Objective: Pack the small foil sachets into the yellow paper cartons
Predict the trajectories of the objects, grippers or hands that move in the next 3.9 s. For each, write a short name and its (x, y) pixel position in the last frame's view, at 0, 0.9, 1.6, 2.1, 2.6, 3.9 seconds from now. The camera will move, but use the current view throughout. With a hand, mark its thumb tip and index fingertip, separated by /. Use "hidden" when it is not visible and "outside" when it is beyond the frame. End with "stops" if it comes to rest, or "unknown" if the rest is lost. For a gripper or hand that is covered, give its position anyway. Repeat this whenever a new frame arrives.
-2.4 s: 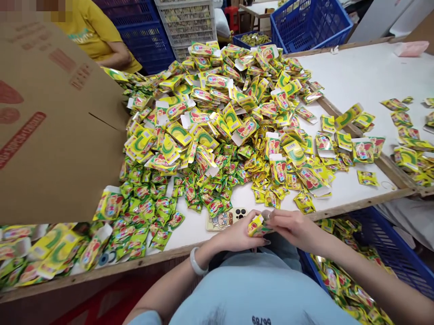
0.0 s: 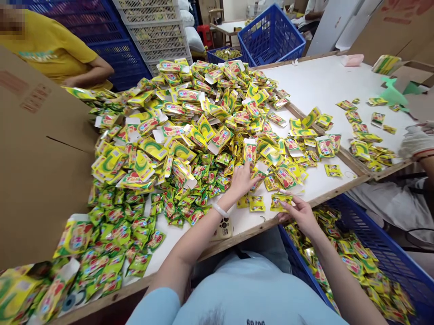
yellow paper carton: (258, 171) (279, 188) (264, 183) (245, 209) (245, 223) hidden
bunch of foil sachets: (281, 203) (276, 202) (302, 179) (260, 194) (255, 214) hidden
left hand: (264, 180)/(255, 169) (270, 185)/(273, 183) (271, 198)/(268, 187) (259, 229)/(251, 220) (256, 248)/(259, 218) (195, 203)/(197, 196)
right hand: (278, 204)/(276, 198) (277, 205)/(276, 206) (298, 187)/(300, 182) (260, 199)/(255, 197) (263, 220)/(264, 231) unknown

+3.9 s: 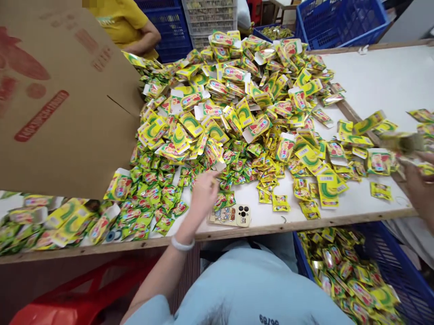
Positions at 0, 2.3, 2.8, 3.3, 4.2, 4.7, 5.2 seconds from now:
yellow paper carton: hidden (246, 200) (258, 217) (398, 154) (386, 163) stops
yellow paper carton: hidden (204, 150) (204, 150) (204, 150) (204, 150) (204, 150) (222, 161)
bunch of foil sachets: hidden (264, 186) (267, 208) hidden hidden hidden hidden
bunch of foil sachets: hidden hidden hidden hidden (247, 214) (260, 206) (292, 184)
left hand: (223, 182)/(225, 177) (262, 217)/(255, 203) (264, 239)/(262, 209) (244, 205)/(238, 191) (240, 207)/(242, 216) (223, 179)/(230, 169) (225, 169)/(228, 161)

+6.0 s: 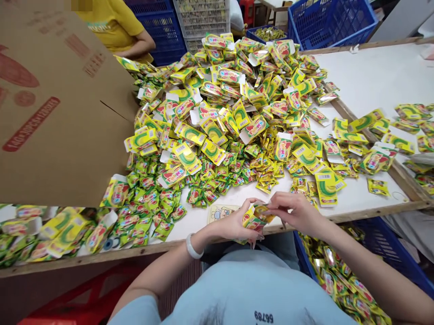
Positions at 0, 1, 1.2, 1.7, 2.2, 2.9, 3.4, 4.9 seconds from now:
yellow paper carton: (253, 218) (383, 134) (383, 134) (383, 134) (383, 134) hidden hidden hidden
yellow paper carton: (214, 152) (214, 152) (214, 152) (214, 152) (214, 152) (223, 166) (248, 205) (245, 212)
bunch of foil sachets: hidden hidden (261, 186) (246, 197) (240, 196) (290, 177) (261, 192) hidden
left hand: (264, 241)/(263, 206) (218, 188)/(217, 179) (217, 188)/(218, 184) (214, 186)/(215, 187) (241, 202)/(236, 184) (228, 177)/(236, 169) (264, 228)/(255, 216) (249, 236)/(259, 217)
right hand: (267, 208)/(268, 214) (264, 188)/(258, 187) (268, 187)/(266, 189) (253, 195)/(252, 199) (246, 200)/(241, 187) (284, 184)/(281, 179) (263, 195)/(259, 199) (269, 213)/(265, 218)

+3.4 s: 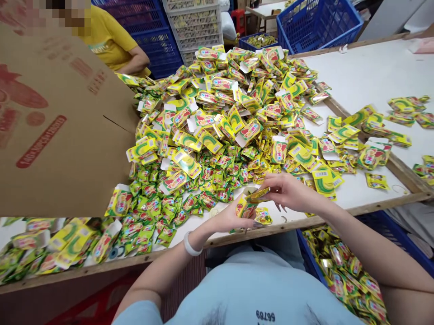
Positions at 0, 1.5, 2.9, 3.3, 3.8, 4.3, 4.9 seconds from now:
yellow paper carton: (186, 163) (186, 163) (186, 163) (186, 163) (188, 170) (219, 212) (226, 214)
bunch of foil sachets: hidden hidden (231, 196) (227, 203) (254, 205) (229, 199) (237, 205)
left hand: (262, 227)/(254, 217) (249, 236)/(259, 218) (213, 188)/(218, 188) (227, 205)/(228, 203) (185, 174)/(195, 166) (237, 229)/(230, 219) (238, 234)/(238, 217)
right hand: (260, 196)/(257, 199) (267, 213)/(264, 219) (236, 191)/(239, 195) (230, 204)/(231, 194) (258, 207)/(252, 206) (226, 205)/(220, 203) (237, 212)/(234, 210)

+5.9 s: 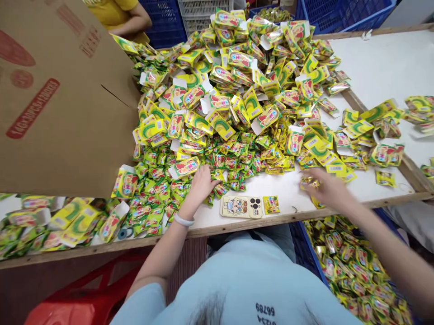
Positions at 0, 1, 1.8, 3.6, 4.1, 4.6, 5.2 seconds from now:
yellow paper carton: (185, 167) (185, 167) (185, 166) (243, 209) (242, 219) (248, 211) (250, 210)
bunch of foil sachets: hidden (237, 189) (273, 192) (255, 204) (255, 222) (257, 208) hidden
left hand: (219, 179)/(213, 170) (236, 189)/(235, 180) (180, 177)/(175, 161) (254, 230)/(247, 221) (255, 236)/(254, 219) (254, 226)/(259, 209) (259, 224)/(260, 188)
right hand: (288, 191)/(287, 181) (243, 191)/(245, 196) (273, 190)/(272, 186) (260, 205)/(252, 205) (264, 218)/(249, 222) (263, 210)/(253, 213) (263, 219)/(254, 223)

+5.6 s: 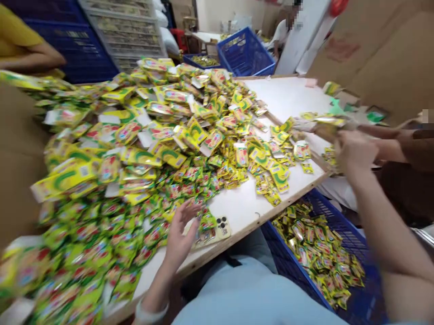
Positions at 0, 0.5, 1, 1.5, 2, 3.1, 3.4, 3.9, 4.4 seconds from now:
yellow paper carton: hidden hidden hidden hidden hidden (182, 215) (191, 232) (193, 230) (284, 160)
bunch of foil sachets: hidden hidden hidden (211, 203) (205, 217) (230, 198) (213, 215) hidden hidden
left hand: (200, 218)/(196, 201) (154, 241)/(159, 235) (185, 222)/(174, 208) (189, 210)/(191, 220) (199, 217)/(202, 215) (202, 225)/(200, 217) (223, 245)/(217, 232) (222, 248)/(218, 231) (205, 210)/(199, 201)
right hand: (336, 151)/(336, 152) (221, 203)/(217, 195) (225, 200)/(221, 193) (216, 199)/(218, 202) (206, 218)/(202, 211) (231, 203)/(228, 199) (218, 215)/(208, 216) (217, 225)/(215, 230) (264, 187)/(265, 182)

